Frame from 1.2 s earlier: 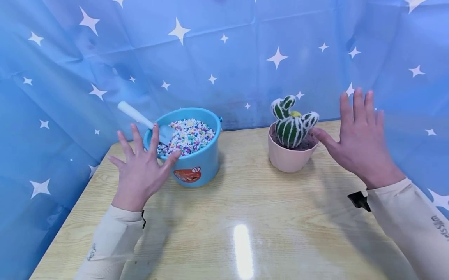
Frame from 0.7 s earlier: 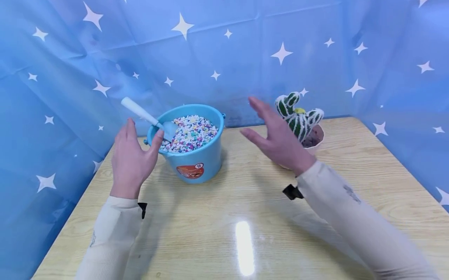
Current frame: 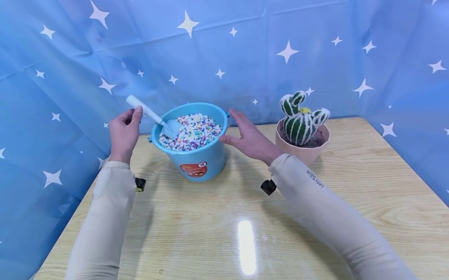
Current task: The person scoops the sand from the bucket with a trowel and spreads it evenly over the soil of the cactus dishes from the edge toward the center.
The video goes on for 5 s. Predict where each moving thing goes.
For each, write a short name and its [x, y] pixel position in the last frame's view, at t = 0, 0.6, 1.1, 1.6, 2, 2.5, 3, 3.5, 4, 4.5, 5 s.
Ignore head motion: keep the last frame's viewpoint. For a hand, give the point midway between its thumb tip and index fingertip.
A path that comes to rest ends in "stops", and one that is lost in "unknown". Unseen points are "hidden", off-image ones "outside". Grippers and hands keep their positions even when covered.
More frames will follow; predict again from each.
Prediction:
light blue plastic trowel: [157, 119] [157, 118] [157, 118] [155, 125] [157, 126] [160, 125] [158, 128] [157, 128] [156, 126] [158, 122] [172, 114]
left hand: [144, 108] [145, 103] [145, 99] [136, 110] [139, 113] [142, 113] [140, 117] [140, 119] [140, 122] [140, 121] [150, 111]

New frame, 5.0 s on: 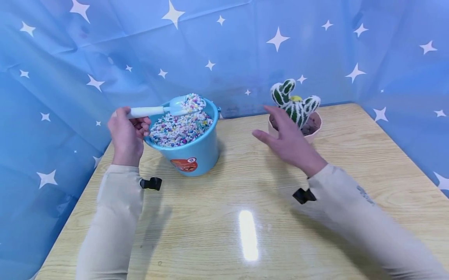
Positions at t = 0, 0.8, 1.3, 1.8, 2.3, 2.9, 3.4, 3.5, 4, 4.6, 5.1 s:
light blue plastic trowel: [161, 110] [197, 101] [209, 101] [222, 101] [231, 102] [235, 104] [237, 104] [237, 105] [238, 106] stops
left hand: [139, 107] [172, 94] [184, 93] [198, 91] [207, 91] [213, 91] [216, 91] [216, 91] [218, 91] stops
right hand: [264, 117] [328, 118] [318, 121] [316, 125] [315, 126] [313, 124] [313, 125] stops

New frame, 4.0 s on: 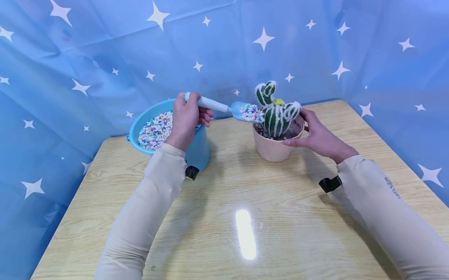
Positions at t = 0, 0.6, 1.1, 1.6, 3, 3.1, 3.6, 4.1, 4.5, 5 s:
light blue plastic trowel: [225, 108] [225, 110] [226, 111] [226, 111] [230, 110] [230, 110] [233, 110] [234, 109] [222, 105] [138, 99]
left hand: [204, 94] [205, 94] [207, 94] [208, 94] [217, 89] [218, 89] [223, 86] [226, 86] [206, 82] [114, 80]

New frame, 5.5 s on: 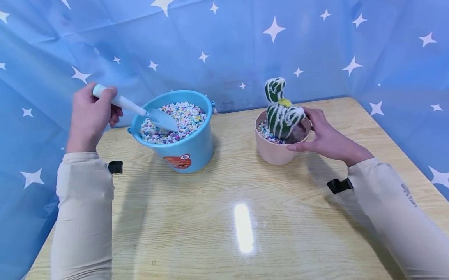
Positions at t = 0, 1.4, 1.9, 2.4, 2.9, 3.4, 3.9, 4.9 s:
light blue plastic trowel: [139, 110] [139, 112] [143, 116] [145, 117] [150, 118] [150, 118] [150, 114] [175, 104]
left hand: [121, 91] [118, 93] [125, 102] [125, 103] [132, 105] [131, 105] [126, 106] [147, 97]

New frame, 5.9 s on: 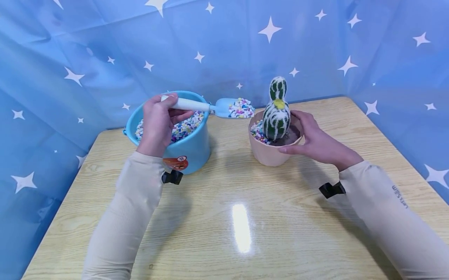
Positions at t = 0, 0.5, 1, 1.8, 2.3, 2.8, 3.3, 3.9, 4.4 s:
light blue plastic trowel: [208, 107] [215, 111] [219, 113] [222, 114] [223, 114] [225, 115] [227, 115] [230, 116] [234, 116]
left hand: [182, 94] [190, 95] [198, 96] [202, 93] [202, 91] [205, 91] [208, 90] [213, 89] [216, 89]

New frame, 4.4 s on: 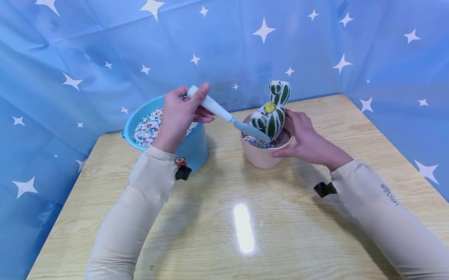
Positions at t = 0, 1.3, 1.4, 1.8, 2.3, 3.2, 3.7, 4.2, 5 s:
light blue plastic trowel: [229, 117] [218, 117] [214, 118] [215, 120] [223, 120] [127, 103] [115, 109] [126, 112] [135, 122]
left hand: [211, 91] [199, 94] [194, 94] [198, 93] [204, 94] [96, 85] [82, 90] [109, 92] [116, 107]

